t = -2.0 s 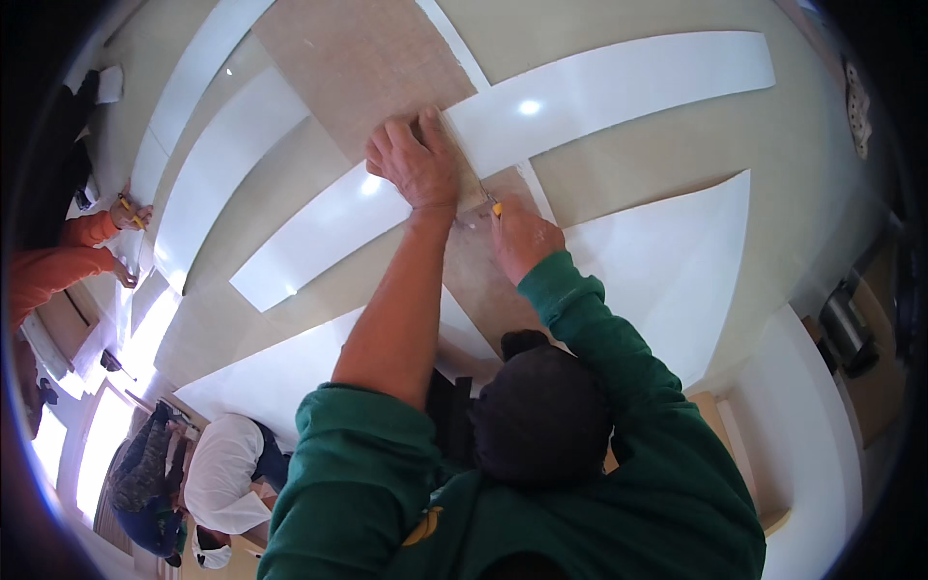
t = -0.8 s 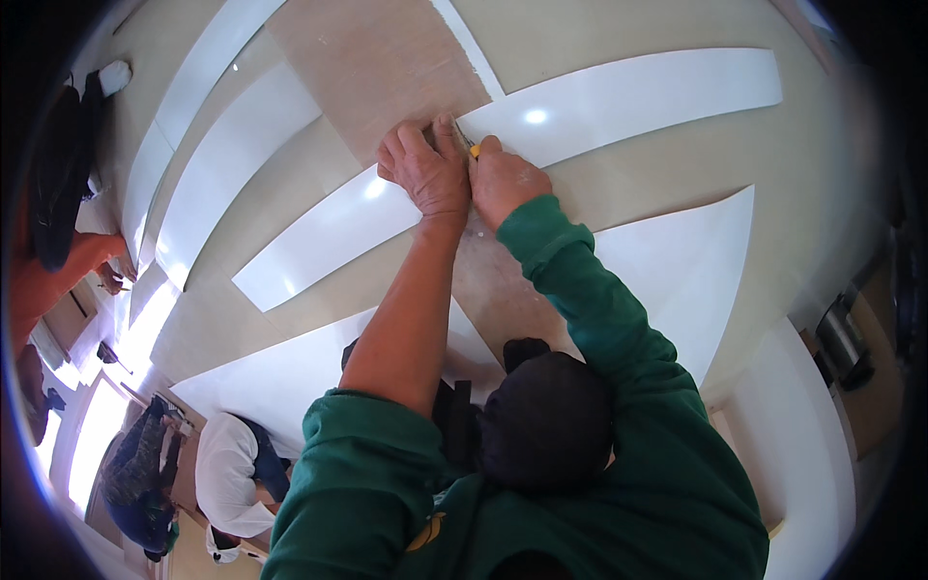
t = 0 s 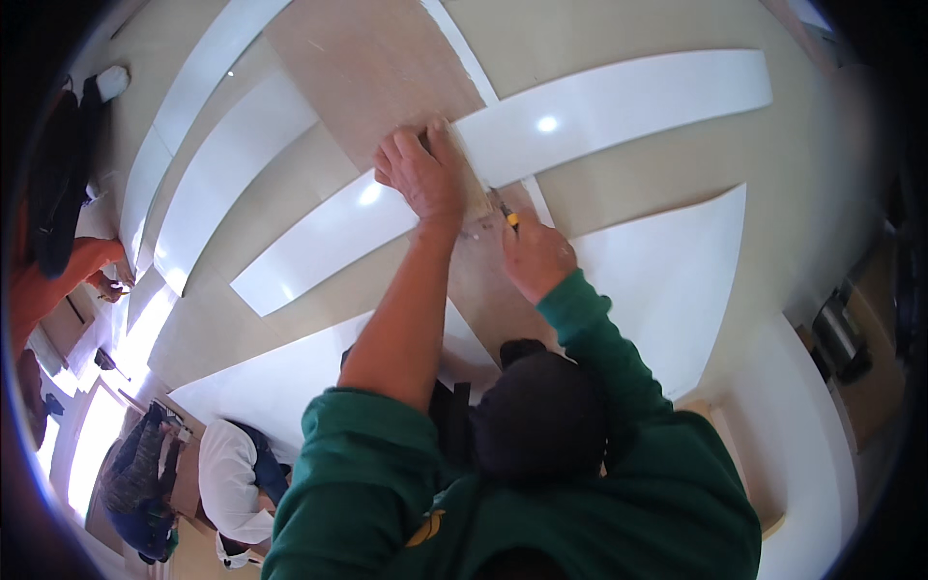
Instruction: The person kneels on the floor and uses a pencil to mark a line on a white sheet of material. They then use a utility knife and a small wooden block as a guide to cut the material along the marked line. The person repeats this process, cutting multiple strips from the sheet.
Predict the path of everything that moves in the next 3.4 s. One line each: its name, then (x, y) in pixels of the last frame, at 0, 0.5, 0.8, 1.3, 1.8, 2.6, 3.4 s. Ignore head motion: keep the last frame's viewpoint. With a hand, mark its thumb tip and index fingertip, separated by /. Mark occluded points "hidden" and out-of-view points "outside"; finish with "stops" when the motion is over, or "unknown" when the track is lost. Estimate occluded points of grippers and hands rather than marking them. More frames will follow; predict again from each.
yellow and black utility knife: (512, 219) (471, 152) (469, 150) (505, 224) (470, 148) (512, 230) (475, 222)
small wooden block: (470, 181) (454, 147) (452, 146) (472, 180) (457, 144) (471, 180) hidden
longer white laminate strip: (621, 100) (621, 100) (621, 100) (621, 100) (621, 100) (621, 100) (437, 47)
left hand: (438, 126)/(422, 132) (439, 127)/(422, 134) (439, 125)/(422, 130) (440, 122)/(425, 127) (439, 125)/(424, 130) (442, 126)/(427, 131) (421, 134)/(399, 130)
right hand: (504, 226)/(519, 228) (469, 164)/(487, 166) (471, 163)/(486, 165) (503, 234)/(517, 232) (469, 160)/(486, 163) (506, 240)/(522, 242) (476, 106)/(500, 124)

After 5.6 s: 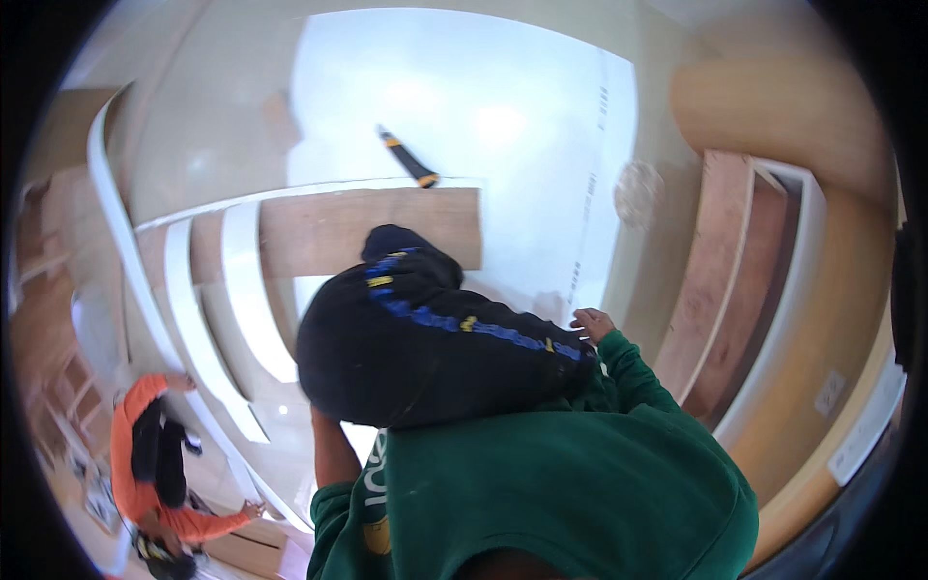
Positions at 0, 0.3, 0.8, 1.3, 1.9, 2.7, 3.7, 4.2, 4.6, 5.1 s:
plywood drawer: (732, 290) (732, 290) (732, 290) (732, 290) (760, 376) (711, 365) (738, 301) (748, 269) (761, 308) (750, 251)
left hand: (330, 357)/(323, 351) (348, 382)/(352, 377) (480, 382)/(480, 380) (395, 372)/(390, 366) (294, 318)/(289, 311) (275, 300)/(269, 290) (516, 333)/(524, 328) (371, 320)/(361, 318) (309, 263)/(294, 257) (345, 249)/(297, 241)
right hand: (574, 308)/(571, 311) (560, 233)/(559, 226) (527, 190)/(529, 182) (535, 198)/(540, 188) (714, 317)/(725, 314) (687, 342)/(683, 348) (618, 211)/(616, 184) (683, 291)/(691, 275) (696, 345)/(705, 339) (699, 362)/(706, 358)

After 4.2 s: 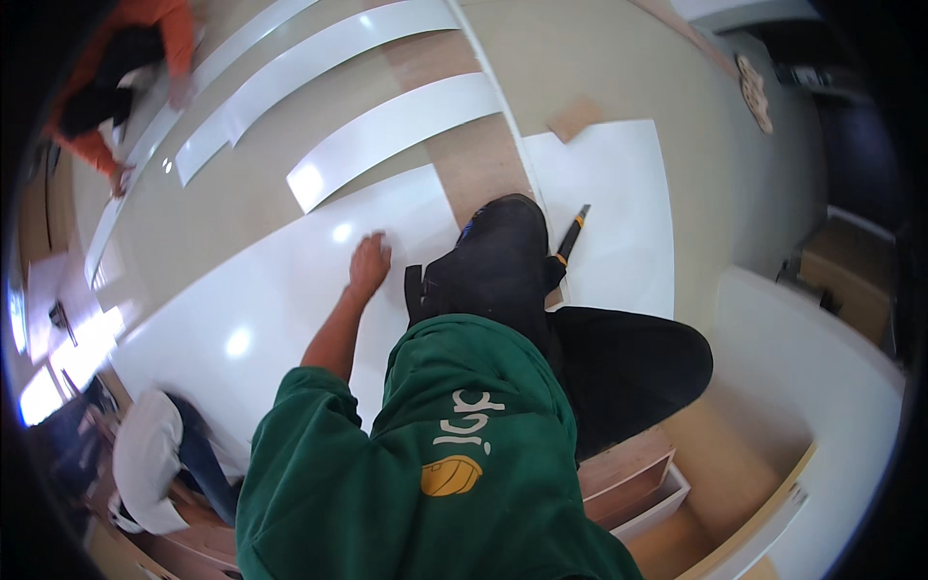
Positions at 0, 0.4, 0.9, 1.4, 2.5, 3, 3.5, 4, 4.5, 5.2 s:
plywood drawer: (626, 478) (609, 508) (624, 473) (601, 493) (574, 507) (581, 498) (622, 489) outside stops
left hand: (388, 249)/(382, 237) (432, 167)/(428, 147) (441, 191)/(432, 141) (422, 168)/(427, 133) (427, 143)/(421, 115) (441, 173)/(439, 131) (469, 189)/(467, 181) (541, 255)/(532, 215) (540, 249)/(530, 210) (390, 322)/(378, 321)
right hand: (577, 457)/(586, 454) (546, 497)/(551, 499) (537, 509)/(539, 512) (532, 509)/(535, 511) (527, 511)/(526, 518) (534, 493)/(530, 501) (578, 473)/(579, 479) (666, 324)/(680, 307) (663, 321)/(673, 318) (651, 203)/(658, 206)

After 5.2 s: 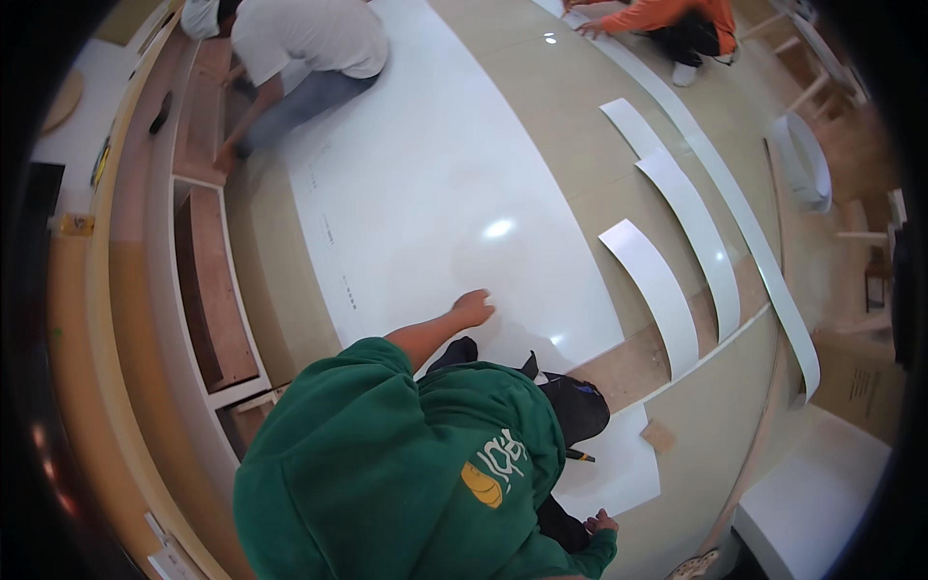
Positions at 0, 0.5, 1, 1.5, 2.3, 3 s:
left hand: (492, 309)/(486, 295) (475, 358)/(463, 374) (467, 360)/(458, 357) (522, 326)/(519, 315) (567, 397)/(584, 376) (570, 402)/(592, 364)
right hand: (602, 509)/(597, 515) (619, 499)/(612, 506) (610, 481)/(604, 489) (615, 493)/(609, 499) (513, 509)/(523, 508) outside

